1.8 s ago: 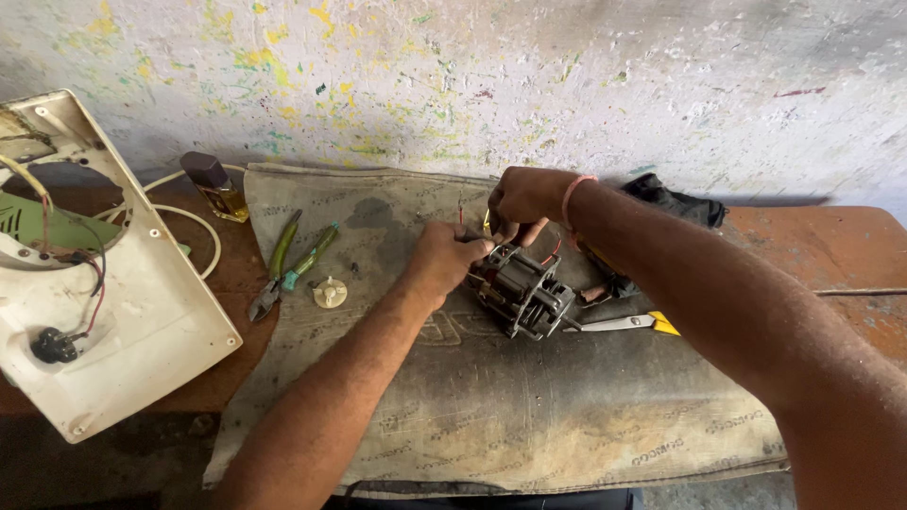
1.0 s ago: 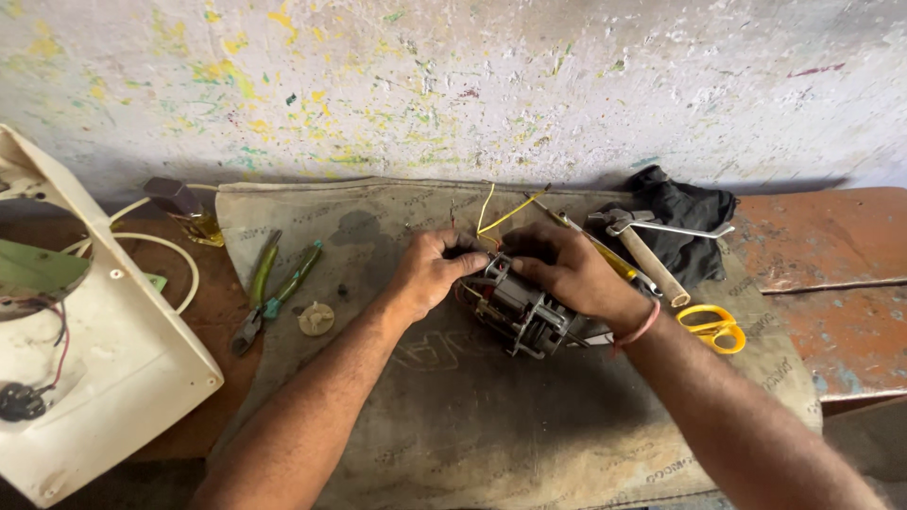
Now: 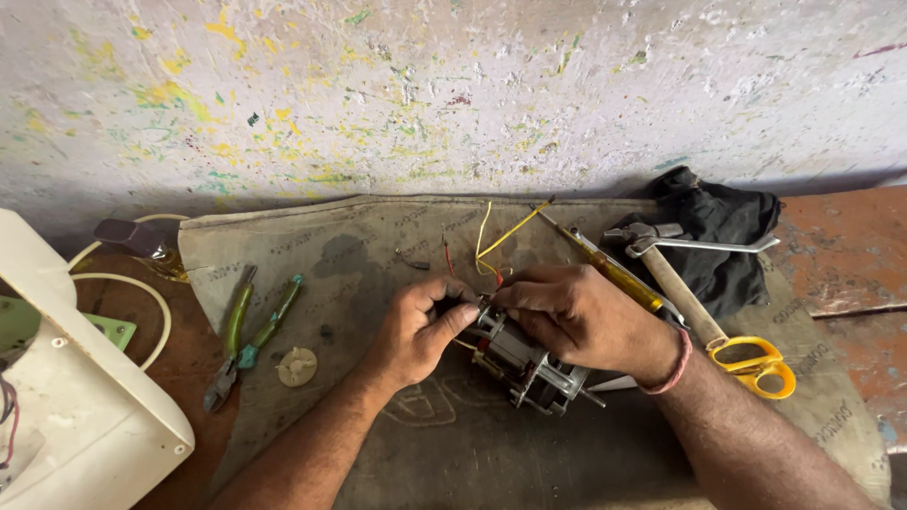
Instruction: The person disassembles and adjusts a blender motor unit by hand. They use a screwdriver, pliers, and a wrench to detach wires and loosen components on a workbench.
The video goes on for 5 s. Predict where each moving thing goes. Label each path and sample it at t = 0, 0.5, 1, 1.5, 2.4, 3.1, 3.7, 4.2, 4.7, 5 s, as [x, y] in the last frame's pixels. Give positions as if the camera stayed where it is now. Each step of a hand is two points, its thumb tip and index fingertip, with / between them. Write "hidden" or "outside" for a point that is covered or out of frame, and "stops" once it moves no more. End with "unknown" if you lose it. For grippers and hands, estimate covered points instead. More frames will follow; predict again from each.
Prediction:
yellow-handled screwdriver: [612, 272] [612, 272] [612, 272] [612, 272] [612, 272] [586, 255] [605, 256] [612, 237] [599, 165] [579, 183]
right hand: [525, 319]/[499, 304] [513, 338]/[483, 303] [511, 340]/[481, 306] [514, 343]/[484, 306] [509, 339]/[491, 307] [575, 269]/[583, 248] [619, 277]/[631, 251] [610, 235]/[613, 220] [541, 243]/[541, 205] [523, 259]/[525, 223]

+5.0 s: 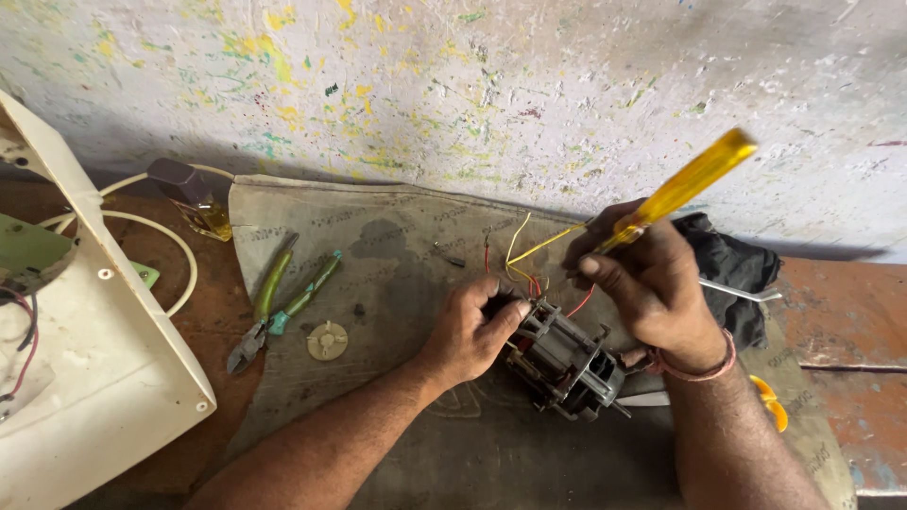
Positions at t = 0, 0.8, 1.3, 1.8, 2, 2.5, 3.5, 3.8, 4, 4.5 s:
yellow-handled screwdriver: [666, 201] [626, 218] [629, 237] [616, 233] [639, 234] [709, 224] [663, 236] [670, 231] stops
right hand: [589, 264]/[598, 231] [554, 273]/[582, 239] [555, 283]/[575, 263] [550, 282]/[569, 268] [562, 278]/[581, 264] [603, 257]/[619, 245] [572, 281]/[590, 267] [576, 276]/[593, 260] stops

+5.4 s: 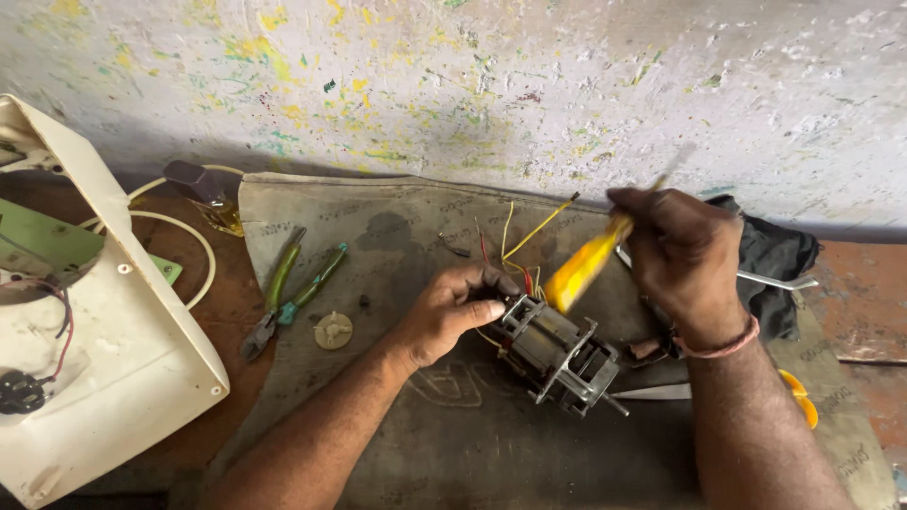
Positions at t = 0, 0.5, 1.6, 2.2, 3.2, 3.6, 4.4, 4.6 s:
blender motor with wires: [556, 351] [550, 357] [557, 296] [496, 275] [500, 275] stops
yellow-handled screwdriver: [595, 255] [639, 381] [626, 413] [602, 392] [558, 209] [564, 217] [576, 222] [570, 214]
left hand: [500, 308]/[511, 295] [507, 326]/[500, 277] [576, 349]/[500, 213] [515, 291]/[481, 201] [491, 242]/[490, 210] [498, 248]/[489, 218] [497, 241]/[492, 213] [500, 240]/[496, 213]
right hand: [632, 214]/[618, 195] [561, 344]/[581, 337] [576, 345]/[609, 347] [619, 409]/[598, 331] [514, 267]/[525, 244] [512, 268]/[530, 255] [513, 275]/[536, 236] [516, 285]/[536, 225]

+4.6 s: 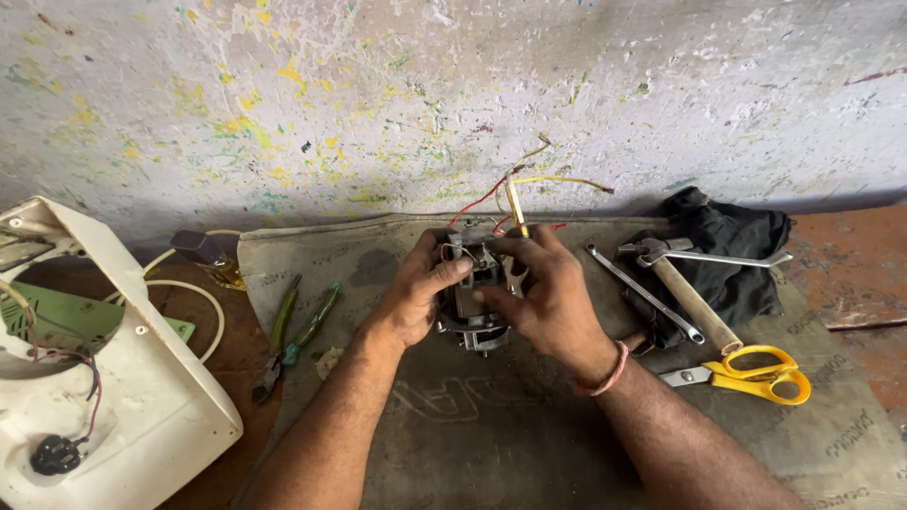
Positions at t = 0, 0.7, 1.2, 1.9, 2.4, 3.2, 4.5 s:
blender motor with wires: [475, 290] [481, 289] [480, 288] [481, 274] [486, 273] [472, 286] [445, 281]
left hand: [463, 261]/[466, 237] [485, 283]/[464, 253] [481, 277]/[467, 257] [486, 285]/[473, 264] [495, 295]/[483, 261] [491, 309]/[428, 220] [436, 327]/[403, 201]
right hand: [483, 299]/[493, 244] [487, 284]/[491, 250] [483, 283]/[485, 254] [479, 282]/[485, 253] [481, 280]/[484, 249] [477, 289]/[485, 257] [502, 311]/[484, 247]

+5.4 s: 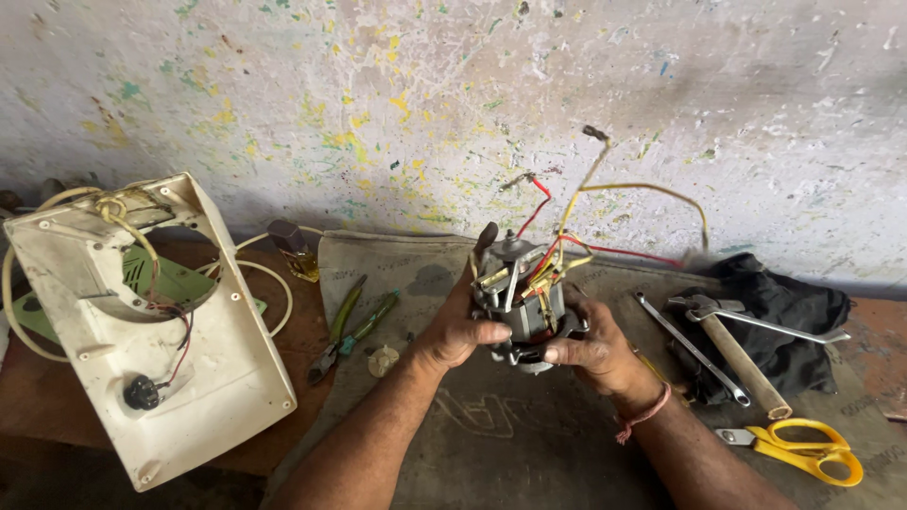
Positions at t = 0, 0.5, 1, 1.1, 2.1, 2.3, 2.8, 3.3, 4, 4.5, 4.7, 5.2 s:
blender motor with wires: [523, 300] [546, 280] [523, 291] [527, 296] [594, 296] [648, 272] [579, 307] [557, 320] [539, 319] [543, 317] stops
small carbon brush with spring: hidden hidden hidden hidden hidden hidden [493, 294] hidden hidden [539, 338] [552, 342] hidden
left hand: [501, 333]/[495, 228] [524, 298]/[524, 272] [519, 305]/[519, 272] [519, 309]/[524, 279] [504, 287]/[529, 269] [433, 241]/[432, 219] [484, 301]/[487, 282] [441, 251]/[439, 249] [484, 307]/[481, 299] [552, 340]/[547, 328] [556, 343]/[552, 331] [546, 331]/[541, 321]
right hand: [552, 354]/[541, 294] [522, 328]/[577, 274] [527, 350]/[558, 292] [545, 335]/[571, 284] [617, 299]/[591, 262] [688, 275]/[656, 242] [580, 307]/[580, 268] [551, 328]/[552, 275] [529, 328]/[547, 281] [539, 330]/[551, 281] [539, 331]/[555, 283] [532, 338]/[556, 285]

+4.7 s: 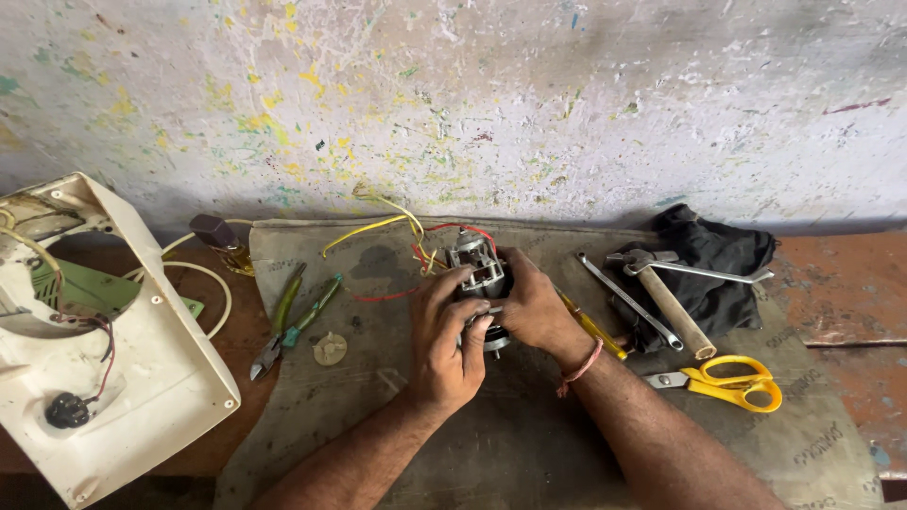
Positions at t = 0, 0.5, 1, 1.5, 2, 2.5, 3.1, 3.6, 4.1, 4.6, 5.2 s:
small carbon brush with spring: [482, 313] hidden hidden hidden hidden hidden hidden [566, 240] [529, 258] [503, 263] [504, 260]
left hand: [486, 314]/[481, 303] [478, 303]/[472, 294] [470, 297]/[466, 292] [469, 300]/[466, 294] [467, 303]/[466, 295] [468, 303]/[466, 297] [470, 299]/[468, 294] [470, 306]/[466, 285] [465, 302]/[469, 283] [464, 298]/[469, 278] [467, 301]/[475, 283]
right hand: [479, 303]/[492, 254] [470, 311]/[491, 256] [515, 268]/[517, 235] [487, 281]/[484, 261] [484, 292]/[479, 265] [482, 297]/[473, 268] [483, 321]/[476, 295] [540, 248]/[548, 233] [522, 267]/[520, 254] [499, 268]/[500, 258] [500, 263]/[501, 253]

